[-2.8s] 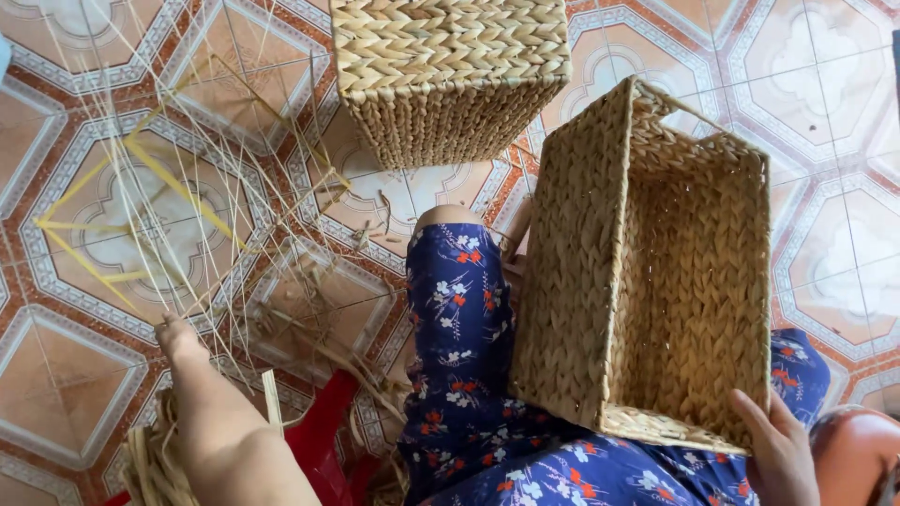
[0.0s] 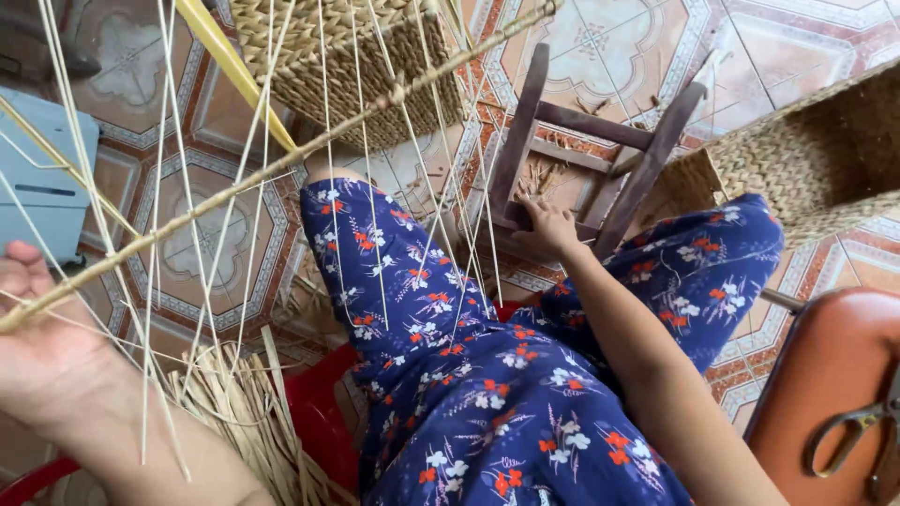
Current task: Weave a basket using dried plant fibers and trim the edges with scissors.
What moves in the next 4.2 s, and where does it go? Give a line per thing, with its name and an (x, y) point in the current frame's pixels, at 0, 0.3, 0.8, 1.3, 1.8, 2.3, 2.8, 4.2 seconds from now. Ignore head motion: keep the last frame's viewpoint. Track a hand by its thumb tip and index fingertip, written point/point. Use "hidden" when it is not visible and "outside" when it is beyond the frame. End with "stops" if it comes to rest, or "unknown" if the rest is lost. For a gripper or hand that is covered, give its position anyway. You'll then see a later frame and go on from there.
woven rectangular basket: (349, 63) (349, 63) (349, 63) (349, 63) (349, 63) (349, 7) outside (437, 12)
yellow wire basket frame with strings: hidden (285, 109) (446, 87) (574, 97) (611, 107) (601, 130) (587, 142) (546, 160)
small dark wooden stool: (591, 155) (563, 173) (512, 171) stops
right hand: (513, 232)/(522, 195) (512, 254)/(507, 214) (619, 182)/(605, 175) (762, 198)/(751, 173) (777, 225)/(770, 203) (777, 240)/(768, 216) (777, 239)/(768, 215) (763, 247)/(753, 218)

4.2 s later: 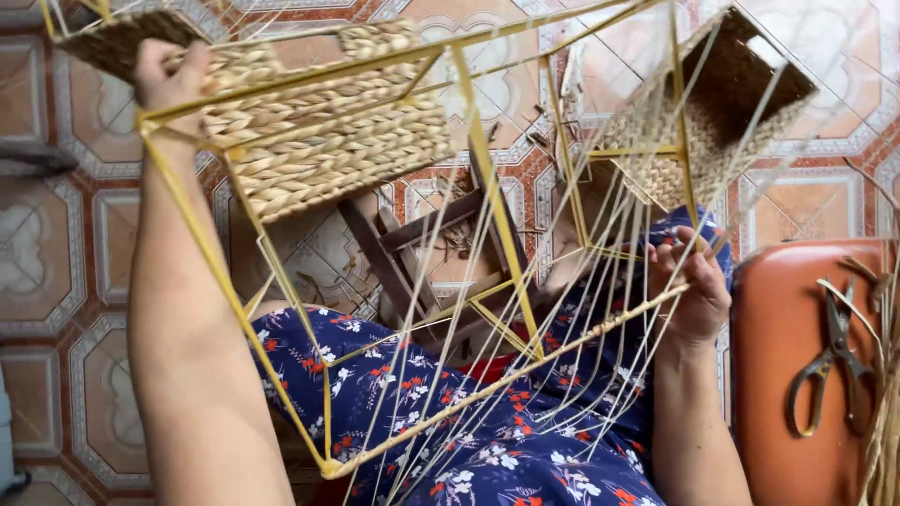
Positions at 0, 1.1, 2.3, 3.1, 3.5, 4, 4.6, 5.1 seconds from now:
woven rectangular basket: (316, 119) (311, 100) (309, 76) (369, 80) (431, 90) stops
yellow wire basket frame with strings: (471, 232) (440, 242) (463, 165) (455, 159) (441, 191) (452, 208) (463, 212) (471, 235)
left hand: (201, 49)/(184, 62) (182, 92)/(169, 78) outside outside (178, 121)/(211, 115) (310, 312)/(302, 282) (331, 345)/(312, 315) (326, 393)/(295, 353)
right hand: (699, 261)/(680, 233) (687, 249)/(671, 224) (727, 198)/(712, 179) (724, 187)/(706, 169) (697, 199)/(676, 184) (645, 215)/(640, 197) (676, 209)/(663, 198) (702, 216)/(694, 192)

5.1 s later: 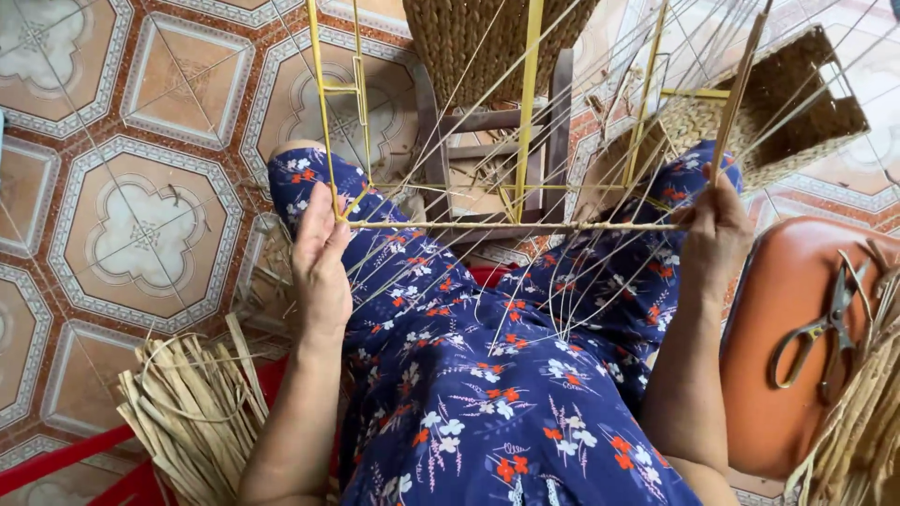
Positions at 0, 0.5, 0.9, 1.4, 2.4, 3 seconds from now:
left hand: (343, 223)/(323, 186) (359, 246)/(356, 216) (389, 239)/(404, 221) (384, 273)/(395, 256) (288, 357)/(283, 324) (340, 258)/(323, 233)
right hand: (709, 190)/(709, 167) (728, 199)/(727, 180) (613, 251)/(603, 247) (580, 264)/(566, 255) (600, 262)/(585, 245) (577, 282)/(564, 261)

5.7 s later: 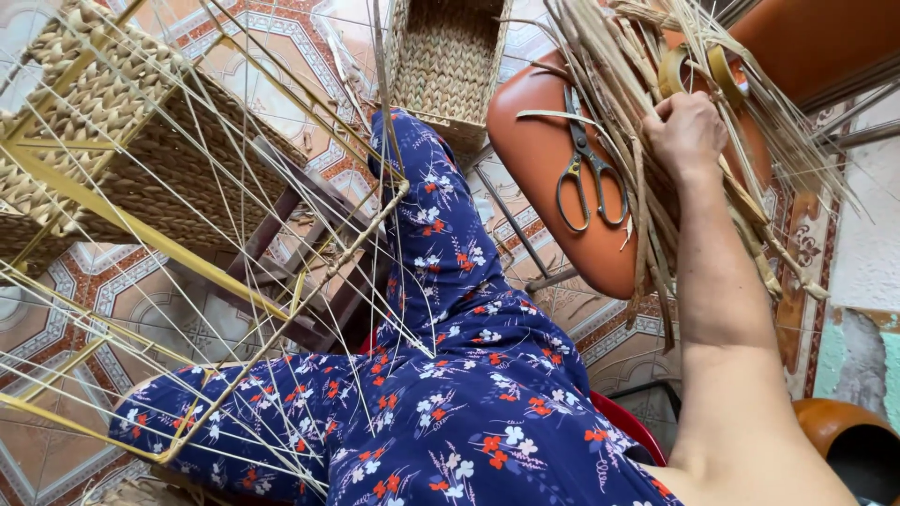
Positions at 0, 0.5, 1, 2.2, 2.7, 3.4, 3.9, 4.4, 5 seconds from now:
bunch of thin pale fiber strips: (654, 84) (748, 118) (483, 169) (316, 304) (270, 297) (225, 294) (570, 89) (550, 112) hidden
right hand: (653, 120)/(664, 115) (756, 35)/(739, 44) (544, 199)/(538, 179) (580, 169)/(577, 143) (365, 319)/(378, 323) (430, 317)/(451, 328) (613, 191)/(614, 181) (610, 206)/(617, 168) (380, 282)/(365, 286)

